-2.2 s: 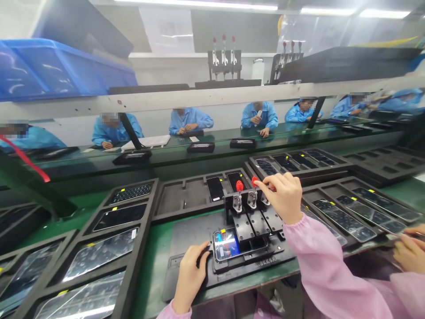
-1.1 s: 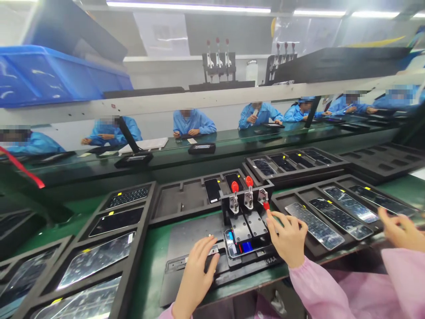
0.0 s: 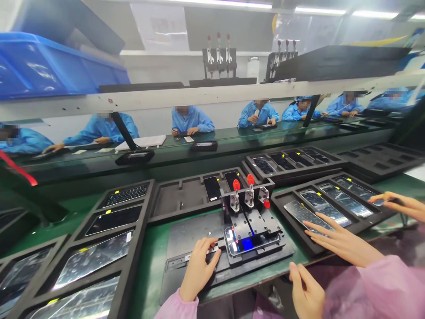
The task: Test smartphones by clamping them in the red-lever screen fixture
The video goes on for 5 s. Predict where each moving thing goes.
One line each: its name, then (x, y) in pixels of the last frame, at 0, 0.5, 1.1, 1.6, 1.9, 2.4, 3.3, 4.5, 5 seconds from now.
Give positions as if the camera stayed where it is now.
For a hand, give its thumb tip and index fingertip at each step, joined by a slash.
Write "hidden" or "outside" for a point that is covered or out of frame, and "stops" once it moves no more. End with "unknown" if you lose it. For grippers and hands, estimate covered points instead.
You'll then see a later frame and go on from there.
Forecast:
smartphone with yellow sticker: (252, 239) (252, 239) (252, 239) (252, 239) (252, 239) (252, 239) (252, 239) (185, 258) (184, 260)
black sliding phone holder: (255, 254) (255, 254) (255, 254) (255, 254) (255, 254) (255, 254) (255, 254) (190, 277) (190, 277)
left hand: (219, 250)/(220, 242) (219, 251)/(220, 243) (219, 251)/(220, 245) (219, 251)/(220, 244) (219, 251)/(220, 244) (220, 250)/(222, 242) (217, 249)/(220, 246) (145, 277)/(144, 262) (145, 278)/(145, 263)
right hand: (291, 268)/(292, 284) (281, 269)/(286, 286) (271, 271)/(279, 291) (272, 273)/(281, 292) (273, 272)/(283, 293) (276, 265)/(285, 286) (328, 232)/(302, 223) (204, 239)/(201, 234) (202, 250)/(196, 236)

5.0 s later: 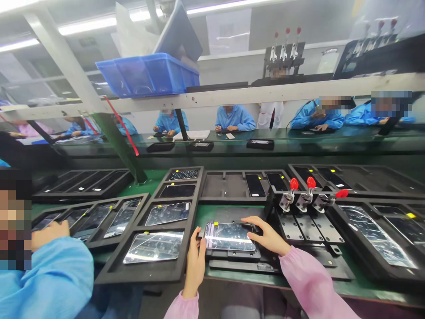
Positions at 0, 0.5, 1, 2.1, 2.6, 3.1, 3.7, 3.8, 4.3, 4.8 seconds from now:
smartphone with yellow sticker: (230, 237) (228, 236) (230, 230) (234, 186) stops
smartphone with yellow sticker: (255, 185) (255, 185) (255, 185) (251, 182) (236, 160) (224, 233) (228, 238) (228, 239) (229, 238) (240, 235)
left hand: (202, 239)/(199, 228) (202, 240)/(200, 229) (201, 241)/(199, 229) (191, 239)/(190, 229) (201, 242)/(200, 230) (200, 240)/(202, 228) (205, 242)/(208, 231) (205, 242)/(209, 231) (204, 242)/(208, 231) (203, 242)/(205, 230)
right hand: (249, 234)/(243, 221) (238, 235)/(236, 211) (224, 246)/(213, 209) (245, 175)/(249, 174) (235, 168)/(247, 154) (230, 251)/(221, 206) (228, 252)/(220, 213) (228, 253)/(219, 216) (230, 255)/(223, 214) (219, 287)/(212, 259)

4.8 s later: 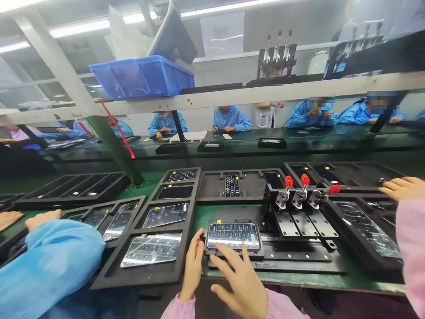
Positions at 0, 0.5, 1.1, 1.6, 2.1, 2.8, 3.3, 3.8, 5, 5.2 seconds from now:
smartphone with yellow sticker: (232, 235) (232, 235) (264, 233) stops
black sliding phone holder: (234, 252) (234, 252) (264, 251) (268, 248) stops
left hand: (202, 242)/(203, 231) (210, 247)/(207, 231) (229, 239)/(231, 222) (247, 240)/(256, 222) (282, 249)/(277, 223) (248, 248)/(251, 220) (246, 247)/(245, 224) (249, 218)/(249, 222) (245, 230)/(245, 234) (241, 223)/(246, 218)
right hand: (218, 286)/(211, 259) (278, 263)/(278, 265) (290, 269)/(289, 276) (298, 268)/(298, 277) (315, 283)/(317, 292) (291, 184)/(288, 173) (310, 198)/(307, 188) (326, 247)/(321, 240) (295, 259)/(291, 248) (288, 252)/(283, 247)

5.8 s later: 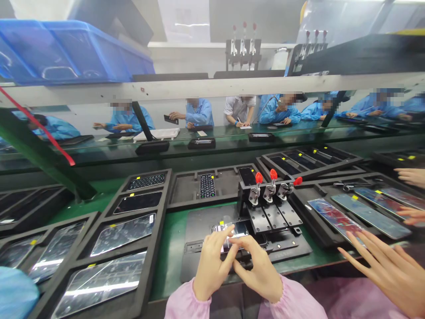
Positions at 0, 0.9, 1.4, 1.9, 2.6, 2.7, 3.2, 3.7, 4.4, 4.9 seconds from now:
red-tipped clamp lever: (259, 178) (258, 206) stops
small white label: hidden hidden hidden hidden hidden hidden hidden (220, 245) (230, 248) (242, 243)
left hand: (235, 246)/(236, 229) (226, 237)/(222, 224) (224, 239)/(221, 220) (226, 259)/(218, 228) (226, 268)/(222, 245) (226, 267)/(221, 241) (225, 255)/(219, 228) (216, 245)/(210, 222) (229, 263)/(224, 242) (206, 251)/(202, 238)
right hand: (236, 259)/(231, 243) (251, 230)/(255, 209) (236, 255)/(243, 224) (243, 245)/(246, 227) (250, 242)/(247, 226) (250, 243)/(247, 227) (250, 241)/(247, 229) (250, 246)/(244, 230) (240, 255)/(232, 250) (248, 256)/(246, 249)

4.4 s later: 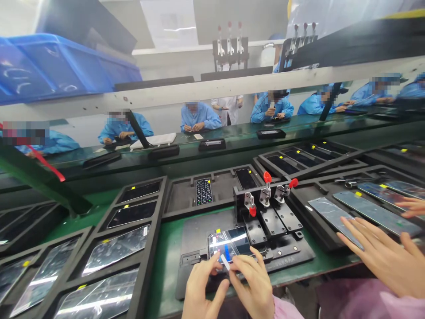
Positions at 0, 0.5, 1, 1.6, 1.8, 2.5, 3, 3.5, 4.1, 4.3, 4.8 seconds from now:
smartphone with yellow sticker: (232, 243) (232, 243) (232, 243) (232, 243) (232, 243) (232, 243) (234, 246) (240, 244) (254, 242) stops
black sliding phone holder: (236, 259) (236, 259) (236, 259) (236, 259) (236, 259) (236, 259) (238, 266) (245, 262) (258, 259) stops
red-tipped clamp lever: (252, 211) (252, 211) (252, 211) (252, 211) (252, 211) (252, 213) (252, 182) stops
red-tipped clamp lever: (267, 177) (267, 177) (267, 177) (267, 177) (267, 177) (267, 177) (267, 177) (267, 177) (268, 177) (267, 182) (269, 208)
small white label: (225, 261) (238, 255) (243, 257) (239, 255) (239, 255) (222, 248) (217, 238) (221, 235) (232, 234) (229, 236) (228, 237)
left hand: (225, 279)/(218, 255) (202, 264)/(198, 250) (200, 266)/(193, 250) (252, 291)/(241, 263) (253, 284)/(243, 259) (225, 256)/(222, 247) (218, 245)/(213, 237) (224, 242)/(218, 237) (235, 243)/(229, 235) (232, 245)/(224, 234) (231, 244)/(223, 230)
right hand: (237, 269)/(226, 265) (246, 268)/(242, 263) (247, 268)/(245, 266) (246, 275)/(241, 269) (246, 274)/(240, 267) (249, 214)/(259, 194) (279, 205)/(305, 180) (296, 210)/(298, 203) (272, 185)/(268, 174) (260, 177)/(261, 185) (264, 226)/(263, 205)

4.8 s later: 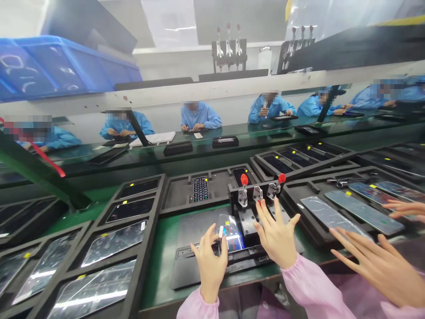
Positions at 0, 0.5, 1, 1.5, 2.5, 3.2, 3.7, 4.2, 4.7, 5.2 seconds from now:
smartphone with yellow sticker: (245, 236) (245, 236) (245, 236) (245, 236) (245, 236) (245, 236) (245, 236) (252, 236) (262, 235) (262, 235)
black sliding phone holder: (248, 252) (248, 252) (248, 252) (248, 252) (248, 252) (248, 252) (248, 252) (255, 249) (265, 248) (266, 247)
red-tipped clamp lever: (261, 205) (261, 204) (261, 204) (261, 204) (261, 204) (261, 204) (262, 206) (267, 185) stops
red-tipped clamp lever: (282, 178) (282, 178) (282, 178) (282, 178) (282, 178) (282, 178) (282, 178) (282, 178) (282, 178) (278, 202)
small white label: (221, 231) (223, 229) (222, 229) (221, 230) (220, 231) (220, 230) (220, 231) (224, 229) (235, 227) (235, 227)
left hand: (224, 238)/(216, 225) (225, 237)/(223, 225) (225, 237)/(219, 225) (224, 238)/(219, 227) (223, 239)/(217, 227) (223, 239)/(217, 227) (223, 238)/(218, 227) (228, 234)/(223, 226) (239, 232)/(234, 224) (239, 234)/(237, 224)
right hand: (255, 221)/(255, 202) (287, 245)/(278, 224) (296, 250)/(288, 238) (288, 245)/(286, 238) (273, 221)/(276, 220) (259, 209)/(264, 210) (262, 207)/(266, 214) unknown

